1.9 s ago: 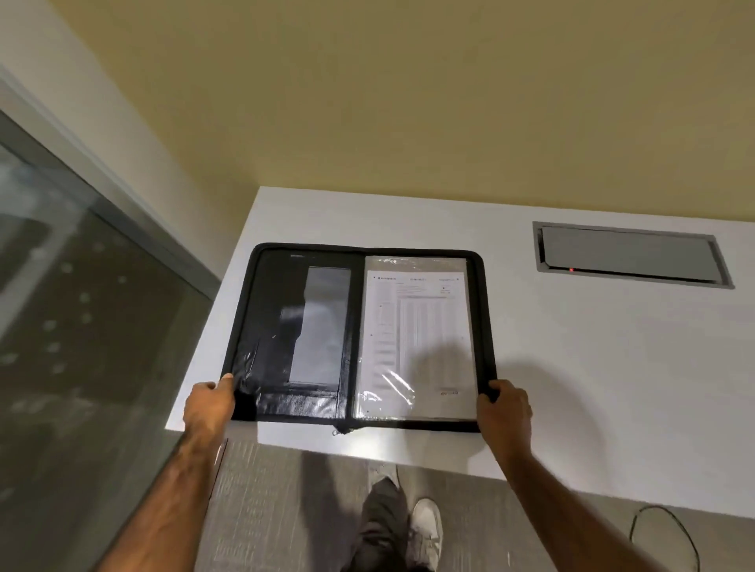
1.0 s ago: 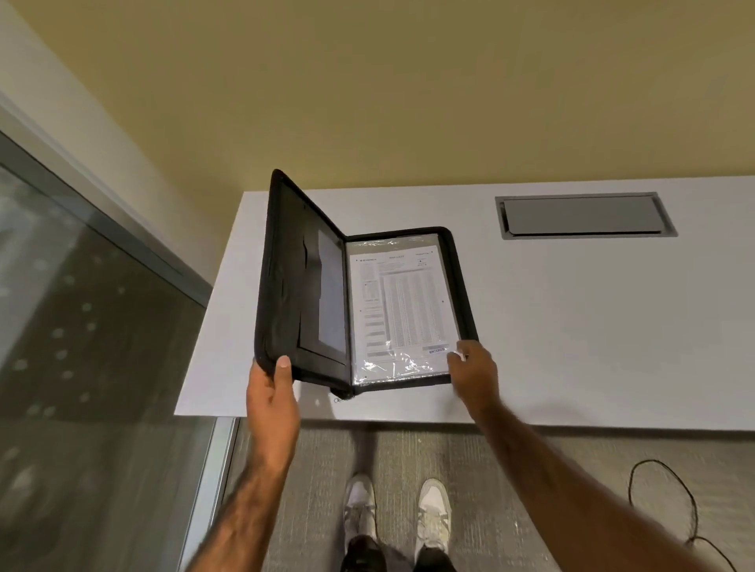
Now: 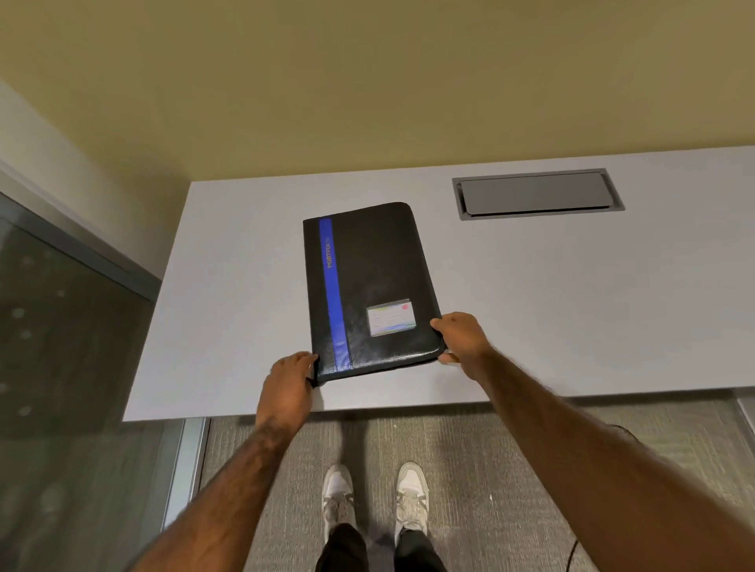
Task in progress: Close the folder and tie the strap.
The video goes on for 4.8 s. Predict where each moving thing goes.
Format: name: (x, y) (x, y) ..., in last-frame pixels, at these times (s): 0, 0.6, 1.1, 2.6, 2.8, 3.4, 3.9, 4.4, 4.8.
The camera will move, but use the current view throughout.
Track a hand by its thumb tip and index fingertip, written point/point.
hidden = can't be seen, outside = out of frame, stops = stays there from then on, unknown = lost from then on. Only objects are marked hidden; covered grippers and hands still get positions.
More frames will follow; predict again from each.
black zippered portfolio folder: (370, 290) (368, 290) (365, 290) (361, 295) (362, 294) (356, 282) (363, 288) (367, 289) (370, 295)
left hand: (300, 384)/(319, 360) (299, 392)/(310, 382) (300, 396)/(314, 390) (281, 387)/(293, 390) (282, 386)/(296, 390) (365, 373)/(366, 360) (409, 363)/(415, 361) (410, 367)/(414, 361) (411, 372)/(409, 366)
right hand: (433, 323)/(434, 328) (343, 404)/(343, 405) (307, 396)/(316, 396) (440, 367)/(439, 373) (444, 350)/(443, 358) (440, 327)/(441, 333) (444, 326)/(445, 336) (433, 278)/(438, 286) (426, 233)/(426, 240)

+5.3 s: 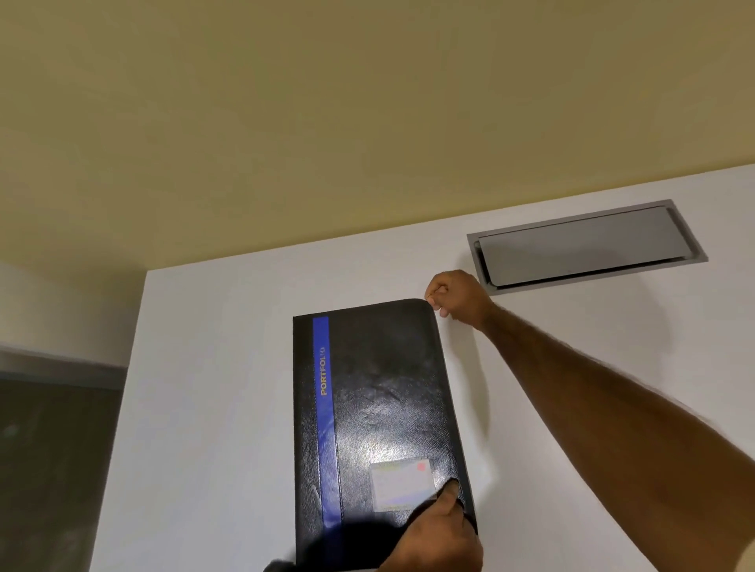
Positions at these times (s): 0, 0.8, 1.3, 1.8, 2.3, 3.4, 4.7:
black zippered portfolio folder: (379, 430) (391, 417) (383, 417) (383, 414) (385, 416) (386, 419) (401, 387)
left hand: (423, 540)/(425, 537) (418, 292)/(409, 294) (407, 291)/(398, 284) (350, 297)/(337, 298) (310, 302)/(302, 304) (298, 317)/(306, 298) (327, 401)/(333, 383)
right hand: (437, 297)/(431, 304) (427, 301)/(419, 299) (417, 315)/(430, 317) (418, 305)/(433, 312) (432, 307)/(435, 307) (438, 311)/(439, 302) (481, 383)/(465, 366)

